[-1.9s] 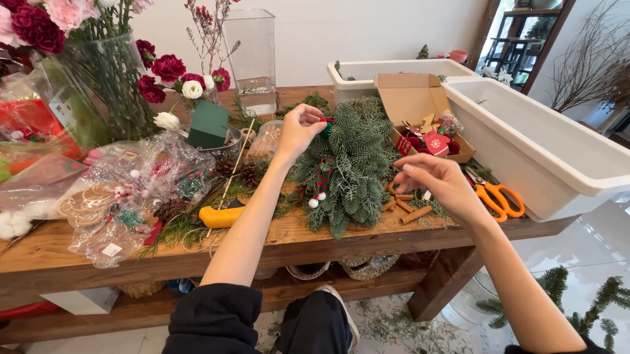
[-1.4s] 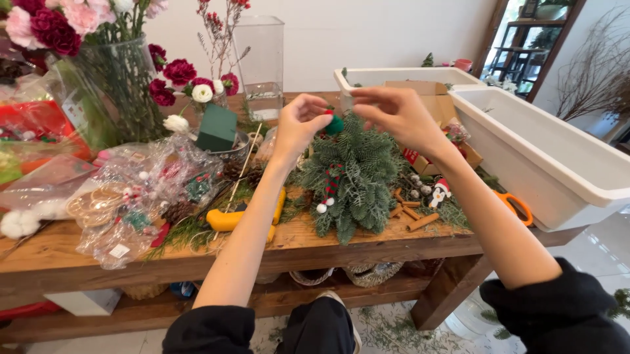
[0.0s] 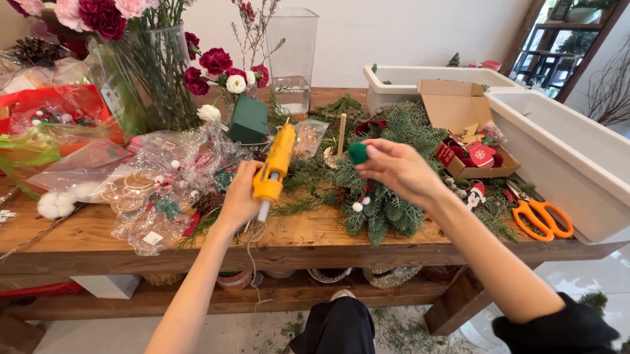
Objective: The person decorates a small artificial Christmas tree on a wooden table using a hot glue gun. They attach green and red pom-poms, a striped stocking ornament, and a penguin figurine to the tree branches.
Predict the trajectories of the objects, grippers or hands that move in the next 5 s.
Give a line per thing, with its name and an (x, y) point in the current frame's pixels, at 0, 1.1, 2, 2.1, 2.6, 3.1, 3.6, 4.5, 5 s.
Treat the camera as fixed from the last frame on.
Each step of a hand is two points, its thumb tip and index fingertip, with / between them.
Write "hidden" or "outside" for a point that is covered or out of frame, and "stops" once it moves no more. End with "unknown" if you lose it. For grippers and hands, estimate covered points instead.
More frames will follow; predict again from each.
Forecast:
small green hat ornament with red pom-pom: (358, 152) (379, 145) (378, 150) (378, 150) (389, 141) (373, 99) (369, 124) (381, 127) (367, 121)
yellow hot glue gun: (275, 165) (311, 176) (309, 178) (308, 178) (301, 178) (298, 210) (295, 221) (261, 221) (261, 221)
left hand: (270, 193)/(269, 172) (308, 194)/(285, 190) (301, 200)/(290, 197) (301, 197)/(291, 194) (297, 197)/(291, 193) (286, 226)/(283, 208) (268, 252)/(278, 194) (382, 128)/(380, 111) (365, 120)/(365, 106)
right hand: (369, 150)/(357, 145) (391, 147)/(381, 146) (391, 153)/(381, 152) (391, 153)/(381, 152) (398, 145)/(384, 143) (378, 98)/(373, 86) (369, 121)/(365, 116) (380, 120)/(382, 107) (387, 133)/(389, 134)

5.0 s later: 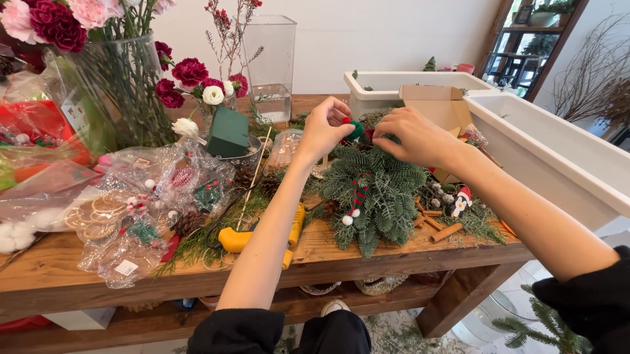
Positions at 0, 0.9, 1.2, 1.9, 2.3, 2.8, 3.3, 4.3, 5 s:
small green hat ornament with red pom-pom: (353, 130) (366, 144) (365, 140) (362, 145) (362, 144) (366, 148) stops
left hand: (351, 129)/(350, 115) (364, 147)/(368, 136) (367, 144)/(370, 131) (360, 138)/(365, 132) (362, 137)/(365, 131) (342, 147)/(345, 142) (318, 167)/(320, 161) (346, 240)/(348, 237) (351, 244)/(350, 238)
right hand: (375, 141)/(377, 142) (377, 152)/(378, 149) (373, 148)/(374, 141) (383, 136)/(380, 132) (439, 139)/(433, 133) (465, 166)/(459, 162) (448, 160)/(458, 160) (402, 181)/(409, 178) (397, 183)/(407, 176)

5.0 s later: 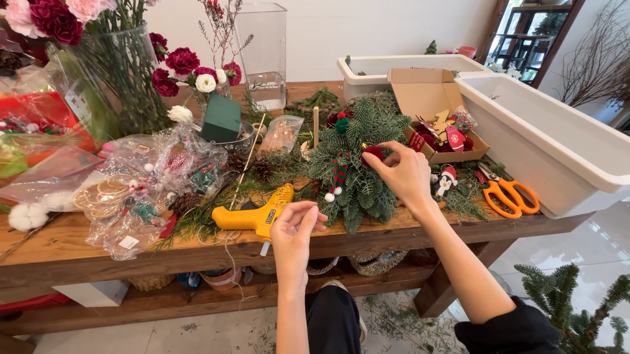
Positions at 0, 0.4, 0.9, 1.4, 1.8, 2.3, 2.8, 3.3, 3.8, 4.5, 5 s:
left hand: (317, 209)/(317, 204) (321, 212)/(321, 208) (322, 204)/(322, 200) (345, 115)/(345, 105) (341, 122)/(347, 113) (341, 121)/(344, 115) (338, 121)/(340, 112) (333, 115)/(336, 108) (346, 126)/(350, 120) (359, 176)/(357, 172) (339, 164)/(341, 157)
right hand: (366, 155)/(378, 148) (363, 159)/(378, 145) (367, 170)/(375, 148) (364, 162)/(372, 144) (363, 161)/(372, 145) (362, 157)/(372, 147) (365, 160)/(373, 148) (371, 160)/(380, 148) (369, 156)/(378, 148) stops

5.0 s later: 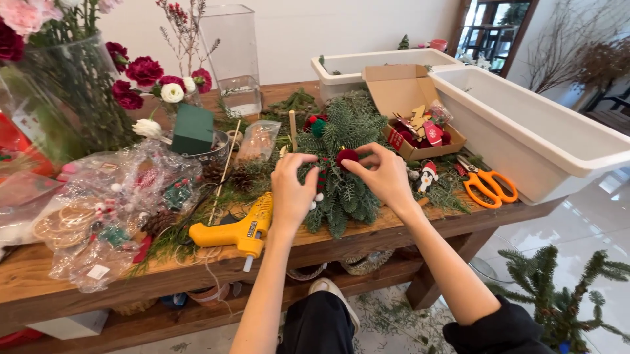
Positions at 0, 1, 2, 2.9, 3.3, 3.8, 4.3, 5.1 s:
dark red velvet bauble: (346, 158) (349, 158) (349, 165) (357, 165) (359, 166) (376, 190) (417, 186) (442, 175)
penguin figurine with Santa hat: (427, 177) (429, 174) (377, 193) (381, 193) (438, 185) hidden hidden (437, 193)
left hand: (318, 169)/(319, 162) (347, 164)/(346, 159) (350, 164)/(352, 155) (351, 162)/(356, 157) (357, 175)/(357, 156) (376, 199)/(372, 180) (323, 183)/(325, 179) (315, 176)/(312, 166)
right hand: (344, 162)/(355, 154) (421, 179)/(434, 170) (380, 185)/(374, 179) (382, 182)/(379, 178) (441, 173)/(443, 171) (422, 178)/(421, 172) (403, 194)/(412, 177) (430, 171)/(447, 159)

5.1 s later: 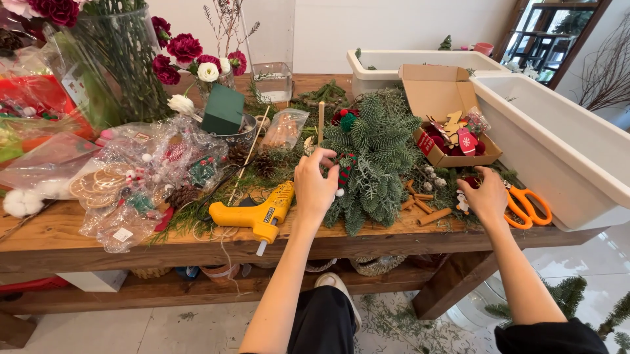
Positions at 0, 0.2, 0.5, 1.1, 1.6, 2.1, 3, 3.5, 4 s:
red and green striped scarf ornament: (344, 172) (341, 169) (335, 136) (344, 178) (326, 198) (290, 182) (323, 172) stops
left hand: (337, 168)/(335, 158) (333, 152)/(333, 142) (323, 121)/(323, 106) (337, 157)/(338, 139) (327, 184)/(330, 173) (295, 166)/(295, 162) (332, 155)/(330, 152) stops
right hand: (457, 179)/(477, 168) (459, 178)/(477, 170) (454, 173)/(466, 164) (349, 181)/(346, 174) (329, 185)/(323, 181) (334, 158)/(327, 155) (344, 163)/(340, 162) (374, 149)/(369, 146) (378, 146)/(373, 142)

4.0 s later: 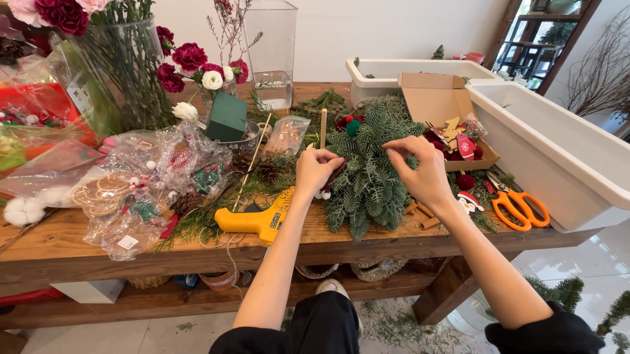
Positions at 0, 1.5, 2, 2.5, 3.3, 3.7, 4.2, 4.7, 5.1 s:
yellow hot glue gun: (264, 219) (275, 220) (256, 167) (259, 164) (278, 174) (279, 174) (278, 172) (270, 183) (277, 209)
red and green striped scarf ornament: (334, 174) (350, 225) (354, 208) (368, 183) (367, 188) (367, 187) (368, 186) (378, 187) (376, 203)
left hand: (342, 161)/(339, 158) (248, 240)/(265, 211) (249, 199)/(247, 171) (262, 191)/(256, 181) (276, 199)/(269, 196) (277, 197)/(269, 194) (272, 198)/(268, 196) (259, 195)/(256, 186) (259, 218)/(260, 204)
right hand: (388, 151)/(384, 147) (350, 218)/(346, 214) (354, 199)/(353, 194) (368, 172)/(366, 170) (363, 176)/(363, 173) (362, 176)/(364, 174) (365, 173)/(364, 169) (376, 173)/(374, 168) (374, 191)/(372, 185)

